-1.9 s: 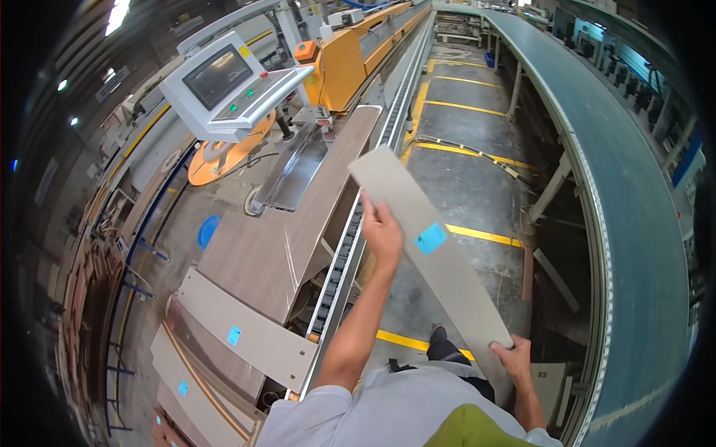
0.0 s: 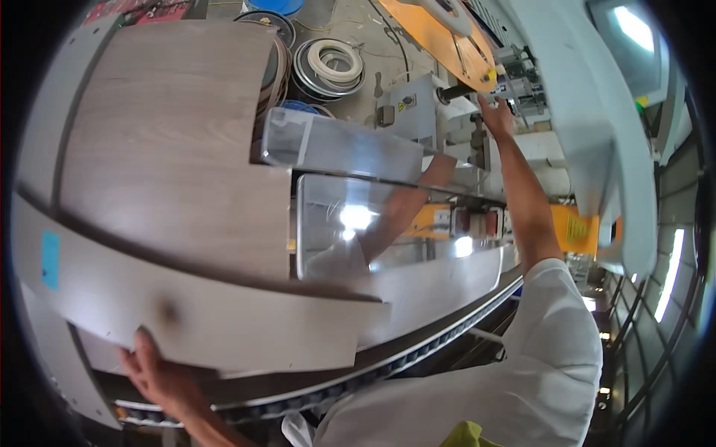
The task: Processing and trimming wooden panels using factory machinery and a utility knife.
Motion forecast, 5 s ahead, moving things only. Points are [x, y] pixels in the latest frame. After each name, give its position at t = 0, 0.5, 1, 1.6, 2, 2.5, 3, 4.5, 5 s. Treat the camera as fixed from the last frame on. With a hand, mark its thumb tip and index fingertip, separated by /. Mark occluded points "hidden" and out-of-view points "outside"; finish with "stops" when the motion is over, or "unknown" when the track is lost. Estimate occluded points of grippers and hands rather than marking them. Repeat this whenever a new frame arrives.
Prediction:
notched grey panel with blue label: [168, 313] [208, 347] [249, 373] [187, 282] [197, 287] [206, 332] [199, 349] [162, 347] [165, 347]
yellow utility knife: [491, 78] [491, 78] [493, 71] [456, 215] [440, 386] [429, 412] [430, 394] [376, 362] [377, 361]
right hand: [478, 94]/[497, 97] [479, 68]/[488, 70] [495, 82]/[505, 85] [474, 242]/[472, 224] [459, 402]/[461, 391] [449, 414]/[447, 408] [447, 366]/[445, 368] [358, 358]/[370, 350] [358, 353]/[369, 346]

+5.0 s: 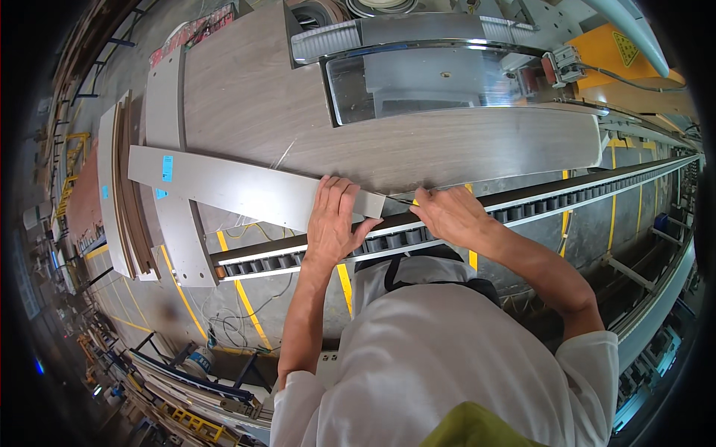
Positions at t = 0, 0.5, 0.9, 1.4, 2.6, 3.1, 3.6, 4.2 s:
notched grey panel with blue label: [241, 188] [242, 189] [239, 188] hidden [243, 168] [240, 160] [330, 107] [390, 79]
yellow utility knife: [416, 203] [414, 203] [441, 195] [478, 231] [471, 172] [482, 171] stops
left hand: [377, 221]/[357, 186] [374, 221]/[356, 186] [370, 220]/[359, 187] [364, 196]/[374, 173] [210, 190]/[223, 189] [217, 168]/[223, 163] [237, 147]/[247, 141] [257, 142]/[238, 148]
right hand: [416, 209]/[431, 205] [410, 209]/[426, 205] [433, 201]/[445, 199] [458, 221]/[457, 225] [420, 193]/[427, 160] [421, 166]/[415, 134] [483, 101]/[505, 86] [425, 102]/[473, 95]

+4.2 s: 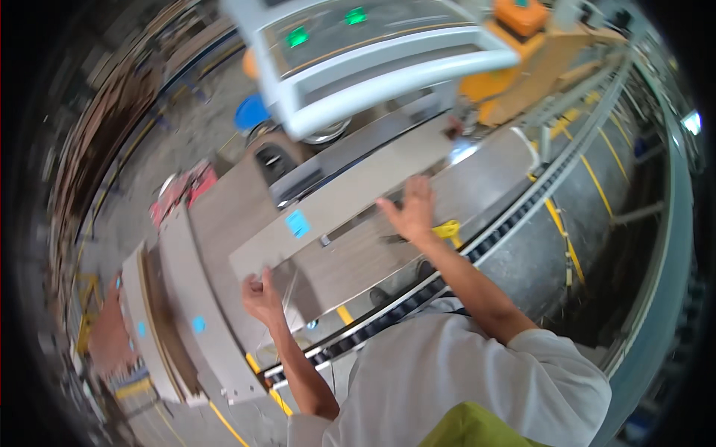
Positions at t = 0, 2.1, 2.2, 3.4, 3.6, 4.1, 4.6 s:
notched grey panel with blue label: [349, 196] [440, 135] [440, 135] hidden hidden hidden hidden
yellow utility knife: [441, 231] [441, 231] [441, 231] [528, 251] [480, 265] [257, 312] [244, 304]
left hand: [270, 273]/[256, 281] [360, 207]/[355, 207] [363, 204]/[358, 205] [440, 159]/[423, 155] [450, 242]/[444, 244] [265, 308]/[270, 311] [228, 330]/[216, 339]
right hand: [380, 202]/[412, 178] [470, 148]/[495, 129] [473, 150]/[495, 135] [514, 263]/[525, 254] [468, 278]/[480, 267] [397, 316]/[399, 292] [404, 315]/[404, 298]

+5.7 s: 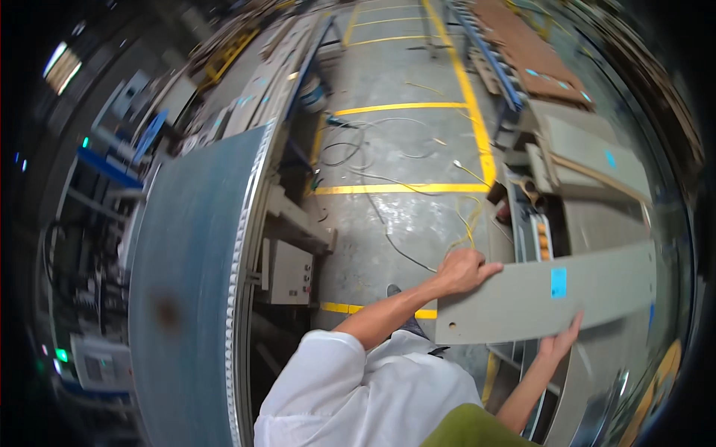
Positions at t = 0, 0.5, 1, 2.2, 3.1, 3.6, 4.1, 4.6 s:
grey panel with corner holes and blue label: [556, 295] [450, 148] [370, 84] [329, 43] [400, 30] [418, 38] [391, 31] [338, 29]
left hand: [498, 265]/[473, 271] [323, 181]/[319, 179] [297, 109]/[281, 106] [269, 75]/[268, 80] [348, 26]/[350, 33] [377, 22]/[376, 30] [346, 30]/[348, 35] [304, 41]/[306, 43]
right hand: [582, 312]/[571, 296] [480, 130]/[466, 126] [394, 70]/[385, 75] [343, 44]/[338, 53] [418, 31]/[416, 36] [440, 38]/[439, 42] [409, 23]/[408, 26] [349, 17]/[347, 21]

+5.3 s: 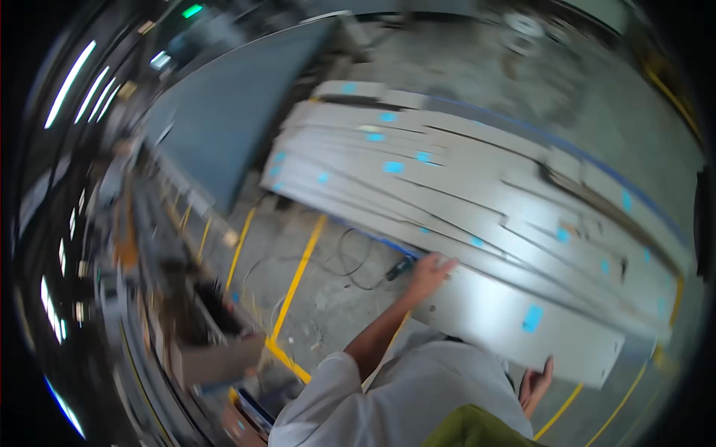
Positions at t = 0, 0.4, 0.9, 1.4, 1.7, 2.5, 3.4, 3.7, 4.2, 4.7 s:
grey panel with corner holes and blue label: [524, 324] [495, 295] [362, 328] [264, 353] [233, 355] [197, 373] [168, 333] stops
plain grey panel: hidden hidden [154, 162] [154, 162] [154, 162] [154, 162] [154, 162] [154, 162] [154, 162] [171, 145]
left hand: [448, 262]/[442, 264] [403, 309]/[367, 290] [320, 346]/[313, 348] [262, 385]/[277, 393] [244, 387]/[260, 393] [199, 377]/[209, 378] [160, 331]/[165, 333] [156, 308]/[162, 312] [163, 239]/[164, 240] [168, 215]/[170, 217]
right hand: [551, 359]/[544, 348] [534, 309]/[527, 301] [383, 334]/[383, 313] [261, 361]/[264, 356] [222, 353]/[224, 354] [206, 289]/[210, 287] [194, 251]/[201, 248] [189, 225]/[195, 223] [179, 185]/[186, 178] [189, 151]/[192, 136]

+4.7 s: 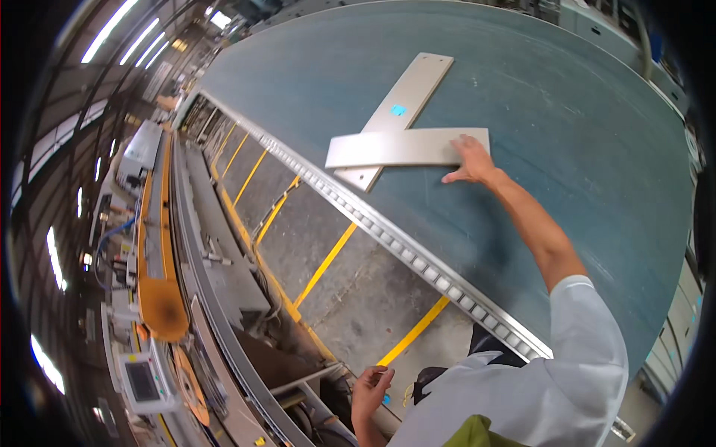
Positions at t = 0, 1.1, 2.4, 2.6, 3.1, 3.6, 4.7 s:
plain grey panel: [408, 146] [573, 235] [560, 265] [573, 269] [552, 200] [267, 298] [262, 436]
grey panel with corner holes and blue label: [397, 114] [476, 153] [450, 265] [464, 267] [385, 292] [243, 397] outside
left hand: [391, 372]/[387, 370] [463, 235]/[429, 193] [413, 285]/[395, 253] [429, 262]/[410, 262] [337, 321]/[345, 332] [289, 435]/[303, 431] outside
right hand: [447, 183]/[453, 142] [559, 320]/[591, 300] [549, 340]/[569, 329] [560, 340]/[577, 327] [577, 278]/[591, 255] [356, 312]/[350, 272] [276, 416]/[258, 417]

